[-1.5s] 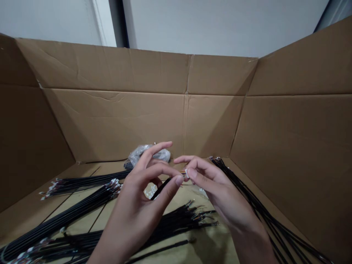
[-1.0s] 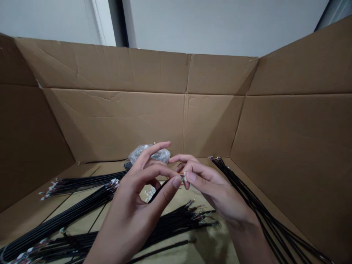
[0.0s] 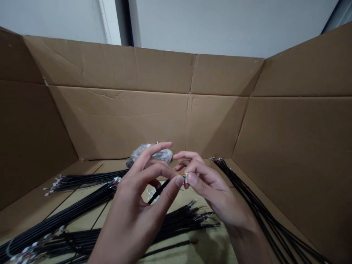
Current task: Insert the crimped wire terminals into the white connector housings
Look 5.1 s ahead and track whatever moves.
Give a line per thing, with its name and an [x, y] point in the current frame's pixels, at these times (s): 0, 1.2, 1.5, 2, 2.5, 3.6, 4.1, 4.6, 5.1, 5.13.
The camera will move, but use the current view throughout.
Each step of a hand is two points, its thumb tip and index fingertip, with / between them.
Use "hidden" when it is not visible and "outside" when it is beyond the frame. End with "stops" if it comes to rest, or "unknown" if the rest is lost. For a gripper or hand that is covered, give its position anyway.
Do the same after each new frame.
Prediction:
white connector housing: [186, 178] [185, 170] [186, 170] [188, 175] [185, 166] [185, 164] [182, 167] [187, 174] [184, 173] [184, 173]
black cable with coloured wires: [164, 185] [162, 181] [180, 172] [183, 175] [181, 170] [181, 167] [179, 170] [167, 184] stops
left hand: [184, 177]/[184, 193] [182, 168]/[182, 182] [183, 167]/[186, 180] [184, 172]/[185, 187] [182, 168]/[183, 183] [181, 167]/[184, 179] [177, 167]/[179, 179] [186, 171]/[188, 186] [181, 169]/[184, 183] [181, 169]/[184, 184]
right hand: [186, 172]/[187, 191] [185, 164]/[184, 184] [185, 164]/[183, 178] [186, 174]/[183, 176] [182, 172]/[184, 177] [187, 171]/[186, 175] [186, 175]/[183, 178] [185, 170]/[185, 179] [181, 173]/[183, 174] [181, 172]/[183, 174]

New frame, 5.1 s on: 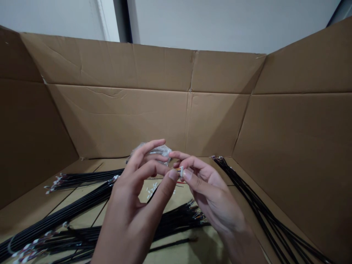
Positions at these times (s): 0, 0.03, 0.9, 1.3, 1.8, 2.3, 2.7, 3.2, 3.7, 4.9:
white connector housing: [182, 172] [182, 172] [182, 174] [184, 177] [188, 169] [186, 171] [186, 174] [185, 173] [185, 173] [190, 172]
black cable with coloured wires: [162, 182] [162, 182] [162, 184] [165, 185] [167, 179] [180, 168] [181, 170] [164, 183] [179, 177] [172, 190]
left hand: [179, 167]/[182, 181] [179, 167]/[182, 182] [183, 173]/[180, 189] [183, 173]/[181, 187] [180, 170]/[184, 175] [183, 170]/[186, 179] [183, 172]/[185, 181] [183, 170]/[181, 184] [182, 167]/[178, 182] [190, 177]/[185, 187]
right hand: [179, 171]/[181, 172] [179, 170]/[181, 172] [179, 175]/[184, 183] [181, 175]/[184, 185] [185, 167]/[183, 176] [187, 177]/[182, 165] [185, 171]/[183, 174] [183, 174]/[184, 183] [183, 174]/[187, 188] [188, 173]/[193, 184]

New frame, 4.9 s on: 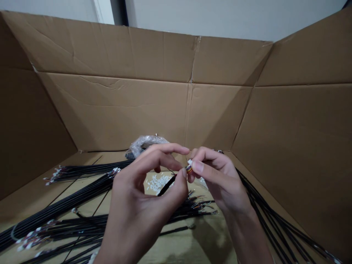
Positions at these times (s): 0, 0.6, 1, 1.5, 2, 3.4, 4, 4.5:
black cable with coloured wires: [172, 181] [171, 185] [171, 187] [170, 180] [170, 178] [175, 184] [174, 179] [179, 171]
left hand: [190, 168]/[185, 178] [187, 167]/[183, 180] [188, 175]/[186, 187] [184, 166]/[183, 178] [182, 166]/[182, 177] [184, 170]/[186, 182] [183, 168]/[186, 178] [188, 169]/[191, 172]
right hand: [188, 164]/[193, 176] [188, 167]/[194, 180] [187, 169]/[194, 185] [185, 161]/[189, 171] [184, 162]/[189, 170] [187, 162]/[193, 172] [185, 162]/[190, 169] [188, 159]/[192, 162]

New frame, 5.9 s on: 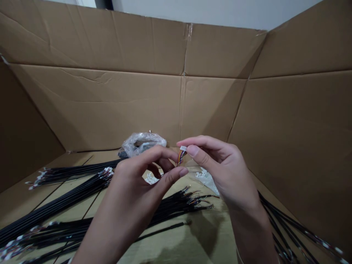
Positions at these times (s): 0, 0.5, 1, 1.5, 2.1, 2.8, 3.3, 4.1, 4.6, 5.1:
white connector housing: [184, 148] [184, 152] [190, 148] [193, 148] [189, 147] [189, 147] [198, 142] [191, 138] [192, 139] [192, 132]
black cable with coloured wires: [177, 165] [179, 169] [179, 168] [181, 166] [182, 167] [182, 167] [179, 162] [173, 158] [173, 158] [173, 152]
left hand: [186, 165]/[184, 168] [189, 169]/[188, 175] [187, 171]/[184, 161] [186, 169]/[186, 163] [188, 169]/[187, 167] [190, 170]/[187, 166] [185, 163]/[171, 153] [179, 159]/[167, 149] [178, 159]/[169, 153] [177, 157]/[190, 152]
right hand: [183, 147]/[177, 146] [184, 149]/[182, 143] [190, 145]/[188, 140] [194, 145]/[190, 142] [191, 143]/[185, 144] [188, 143]/[182, 144] [198, 137]/[197, 134] [204, 143]/[201, 153] [180, 160]/[176, 164] [187, 148]/[189, 151]

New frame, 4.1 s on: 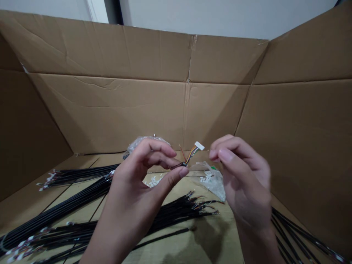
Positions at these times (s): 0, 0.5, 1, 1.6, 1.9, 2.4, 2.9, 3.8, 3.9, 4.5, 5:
white connector housing: [199, 146] [200, 146] [200, 140] [195, 149] [198, 158] [195, 159] [195, 159] [192, 159] [192, 159] [193, 156] [190, 156]
black cable with coloured wires: [182, 164] [183, 165] [182, 159] [175, 164] [176, 168] [174, 161] [174, 161] [169, 159] [169, 159] [170, 159] [168, 160]
left hand: [187, 165]/[177, 156] [186, 165]/[179, 160] [186, 164]/[199, 160] [185, 164]/[194, 172] [187, 166]/[196, 173] [180, 160]/[188, 163] [177, 159]/[185, 164] [174, 158]/[181, 162] stops
right hand: [211, 151]/[209, 161] [189, 167]/[186, 171] [195, 155]/[197, 158] [202, 148]/[199, 157] [195, 153]/[198, 160] [192, 155]/[194, 160] [191, 154]/[193, 162] [188, 156]/[190, 163] [189, 156]/[191, 163] [190, 152]/[193, 162] [189, 151]/[192, 164]

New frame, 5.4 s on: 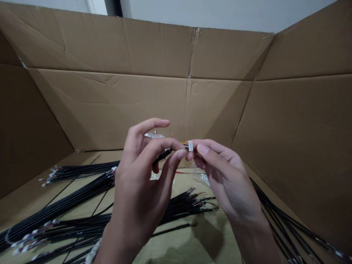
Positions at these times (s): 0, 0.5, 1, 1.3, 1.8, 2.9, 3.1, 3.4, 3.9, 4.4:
white connector housing: [191, 146] [191, 143] [199, 148] [204, 153] [216, 165] [218, 164] [218, 164] [217, 164] [214, 163] [213, 166]
black cable with coloured wires: [166, 153] [167, 152] [172, 159] [180, 161] [190, 172] [191, 171] [192, 172] [192, 172] [190, 169] [189, 168]
left hand: [178, 148]/[183, 152] [174, 147]/[182, 148] [179, 154]/[175, 143] [184, 160]/[182, 149] [194, 172]/[198, 158] [196, 172]/[196, 168] [197, 171]/[196, 168] [198, 173]/[195, 170] [199, 171]/[196, 172] [196, 167]/[196, 171]
right hand: [194, 143]/[189, 146] [186, 146]/[186, 143] [194, 140]/[186, 138] [192, 140]/[186, 149] [193, 150]/[195, 154] [196, 167]/[201, 164] [197, 165]/[202, 164] [195, 168]/[200, 164] [192, 166]/[196, 162] [192, 159]/[193, 162]

